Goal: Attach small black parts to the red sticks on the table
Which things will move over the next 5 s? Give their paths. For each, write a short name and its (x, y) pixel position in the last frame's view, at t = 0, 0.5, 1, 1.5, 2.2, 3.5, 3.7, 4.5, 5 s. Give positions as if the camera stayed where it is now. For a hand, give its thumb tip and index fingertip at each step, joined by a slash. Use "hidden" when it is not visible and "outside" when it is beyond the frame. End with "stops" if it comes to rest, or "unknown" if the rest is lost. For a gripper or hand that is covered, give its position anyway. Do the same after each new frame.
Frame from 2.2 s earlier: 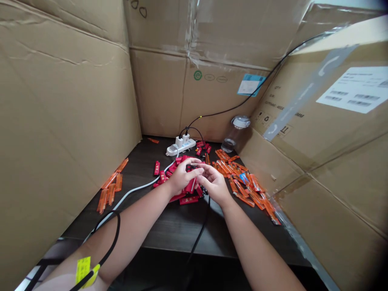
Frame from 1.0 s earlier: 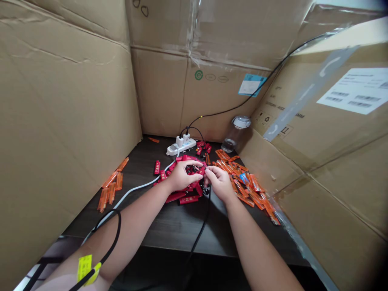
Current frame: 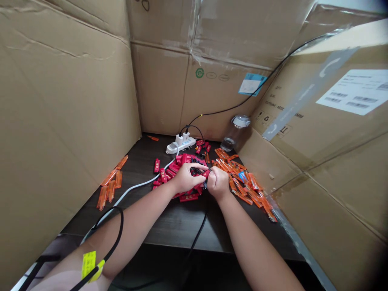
red plastic stick: (205, 175) (203, 172) (196, 173) (195, 181) (195, 182) (200, 171) (201, 170) (202, 169) (205, 170)
left hand: (206, 178)/(209, 170) (203, 176)/(204, 166) (199, 170)/(198, 164) (200, 179)/(201, 174) (199, 181)/(200, 175) (203, 172)/(198, 166) (205, 171)/(199, 166) (203, 171)/(204, 168) (205, 173)/(204, 169)
right hand: (210, 173)/(211, 178) (210, 169)/(211, 177) (203, 169)/(204, 173) (206, 176)/(199, 174) (205, 177)/(200, 177) (206, 171)/(200, 170) (203, 171)/(199, 172) (206, 170)/(207, 169) (209, 170)/(211, 171)

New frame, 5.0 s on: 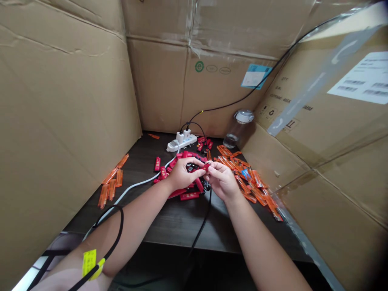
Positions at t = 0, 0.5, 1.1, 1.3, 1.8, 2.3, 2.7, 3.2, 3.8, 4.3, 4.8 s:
red plastic stick: hidden hidden hidden hidden (192, 183) (194, 181) (204, 166) (201, 170) (205, 173) (206, 173) (201, 172)
left hand: (205, 171)/(205, 167) (186, 166)/(193, 165) (185, 168)/(192, 164) (188, 165)/(196, 162) (201, 158)/(202, 162) (202, 157)/(204, 164) (207, 169)/(205, 162) (201, 174)/(208, 162) (205, 176)/(210, 165) (206, 178)/(208, 164) (203, 176)/(206, 163)
right hand: (209, 168)/(212, 169) (203, 165)/(205, 167) (204, 166)/(203, 168) (203, 167)/(203, 168) (195, 174)/(196, 174) (199, 171)/(201, 175) (207, 164)/(208, 166) (207, 167)/(203, 171) (210, 170)/(211, 177) (209, 168)/(211, 177) (207, 168)/(209, 174)

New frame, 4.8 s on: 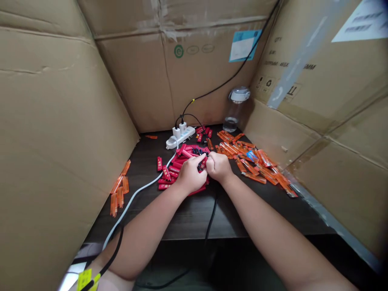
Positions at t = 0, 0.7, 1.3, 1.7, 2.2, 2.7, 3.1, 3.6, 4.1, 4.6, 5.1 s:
left hand: (205, 168)/(206, 154) (205, 166)/(205, 152) (204, 162)/(200, 150) (203, 162)/(202, 154) (201, 170)/(206, 162) (202, 172)/(206, 166) (203, 172)/(207, 166) (202, 163)/(202, 154) (200, 161)/(202, 155) (204, 162)/(204, 158) (184, 156)/(189, 154)
right hand: (208, 158)/(211, 165) (210, 154)/(211, 163) (208, 155)/(209, 161) (209, 154)/(202, 152) (208, 163)/(203, 164) (207, 165)/(204, 166) (207, 166)/(205, 168) (207, 158)/(203, 157) (203, 161)/(200, 159) (202, 161)/(206, 161) (206, 152)/(208, 153)

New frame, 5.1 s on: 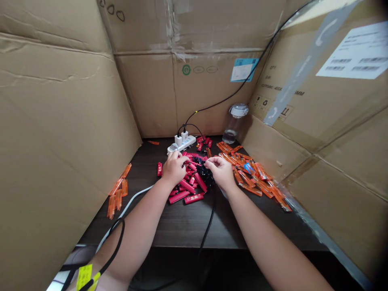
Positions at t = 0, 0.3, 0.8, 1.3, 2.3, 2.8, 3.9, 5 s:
red plastic stick: hidden hidden (194, 184) (202, 171) (203, 168) (206, 169) (200, 175) (196, 169)
left hand: (185, 163)/(190, 161) (181, 168)/(191, 158) (200, 163)/(201, 159) (203, 163)/(202, 166) (204, 172)/(206, 163) (206, 173)/(207, 162) (204, 178)/(202, 176) (204, 166)/(198, 164)
right hand: (206, 161)/(208, 162) (207, 164)/(204, 164) (198, 173)/(195, 170) (206, 164)/(206, 164) (207, 166)/(206, 173) unknown

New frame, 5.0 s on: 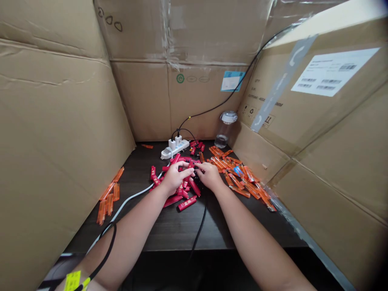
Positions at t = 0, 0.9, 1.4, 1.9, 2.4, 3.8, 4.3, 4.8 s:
left hand: (196, 169)/(190, 168) (200, 176)/(197, 175) (198, 176)/(198, 174) (197, 177)/(200, 175) (199, 176)/(197, 173) (200, 175)/(197, 173) (200, 177)/(198, 175) (197, 179)/(198, 177)
right hand: (197, 168)/(193, 166) (198, 173)/(201, 174) (199, 174)/(202, 176) (201, 174)/(204, 178) (200, 173)/(200, 177) (202, 170)/(201, 176) (196, 174)/(200, 177) (198, 180)/(201, 182)

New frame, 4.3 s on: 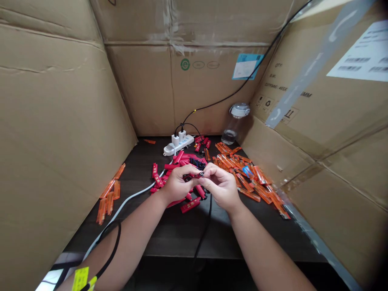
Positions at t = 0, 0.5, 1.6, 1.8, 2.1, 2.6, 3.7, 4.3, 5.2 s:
red plastic stick: (197, 176) (198, 179) (198, 180) (198, 178) (185, 168) hidden hidden hidden hidden
red plastic stick: hidden hidden hidden hidden hidden hidden (197, 167) (187, 177) (194, 172)
left hand: (205, 180)/(202, 178) (201, 182)/(202, 180) (201, 184)/(202, 182) (201, 181)/(201, 180) (189, 168)/(191, 165) (185, 172)/(192, 169) (194, 157)/(194, 153) (177, 159)/(197, 166) (196, 174)/(197, 165)
right hand: (201, 178)/(205, 181) (202, 184)/(206, 187) (203, 179)/(208, 180) (205, 174)/(209, 176) (209, 165)/(211, 166) (202, 165)/(201, 163) (201, 168)/(199, 166) (183, 191)/(189, 185) (199, 172)/(198, 171)

